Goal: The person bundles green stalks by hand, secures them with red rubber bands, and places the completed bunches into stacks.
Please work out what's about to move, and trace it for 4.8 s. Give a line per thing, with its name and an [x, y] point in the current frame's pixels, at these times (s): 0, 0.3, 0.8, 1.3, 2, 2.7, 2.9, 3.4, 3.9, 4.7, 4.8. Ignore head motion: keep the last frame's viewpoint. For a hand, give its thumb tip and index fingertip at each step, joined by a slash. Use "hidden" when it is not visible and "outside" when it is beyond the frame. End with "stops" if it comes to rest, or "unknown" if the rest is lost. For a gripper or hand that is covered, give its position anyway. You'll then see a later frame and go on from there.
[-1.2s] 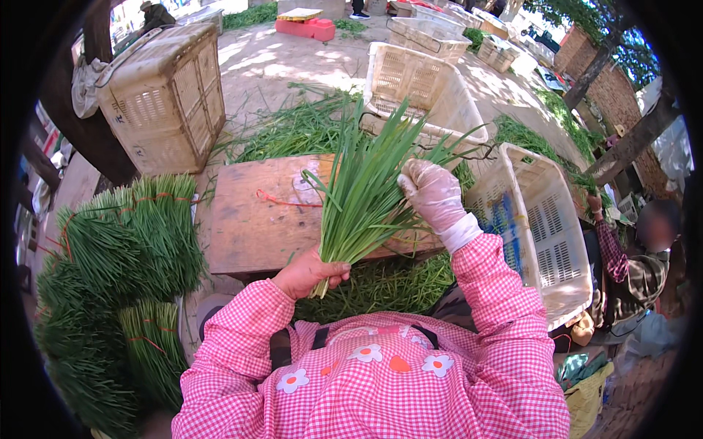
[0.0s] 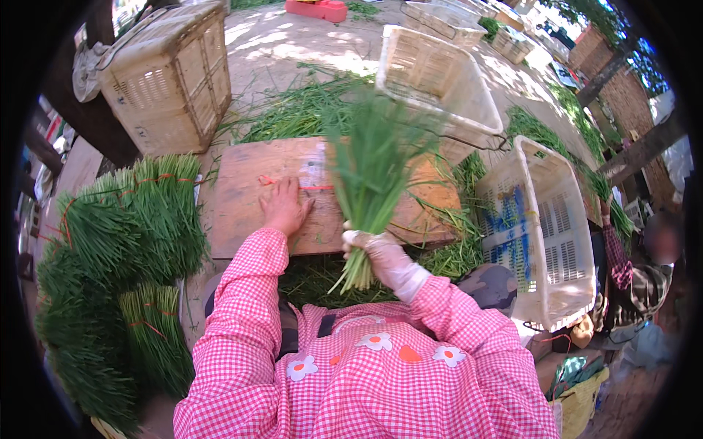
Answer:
bunch of green stalks: [370, 192] [371, 220] [488, 196] [293, 161] [302, 157] [335, 163] [337, 167] [293, 180] [279, 178] [257, 174] [256, 177]
single thin green leaf: hidden hidden hidden hidden hidden hidden hidden hidden [416, 199] [398, 316] [412, 322]
left hand: [308, 199]/[294, 174] [304, 209]/[287, 184] [310, 192]/[289, 158] [351, 191]/[350, 178] [331, 194]/[328, 169] [348, 220]/[350, 192] [348, 219]/[354, 193] [305, 181]/[320, 163] [286, 175]/[295, 159] [275, 172]/[279, 156] [272, 167]/[276, 153]
right hand: [350, 235]/[348, 229] [369, 263]/[369, 265] [457, 218]/[457, 213] [344, 215]/[348, 204] [382, 236]/[375, 211] [361, 164]/[369, 155] [380, 143]/[389, 136] [386, 227]/[377, 223] [427, 218]/[427, 220] [391, 280]/[387, 287] [404, 288]/[397, 292]

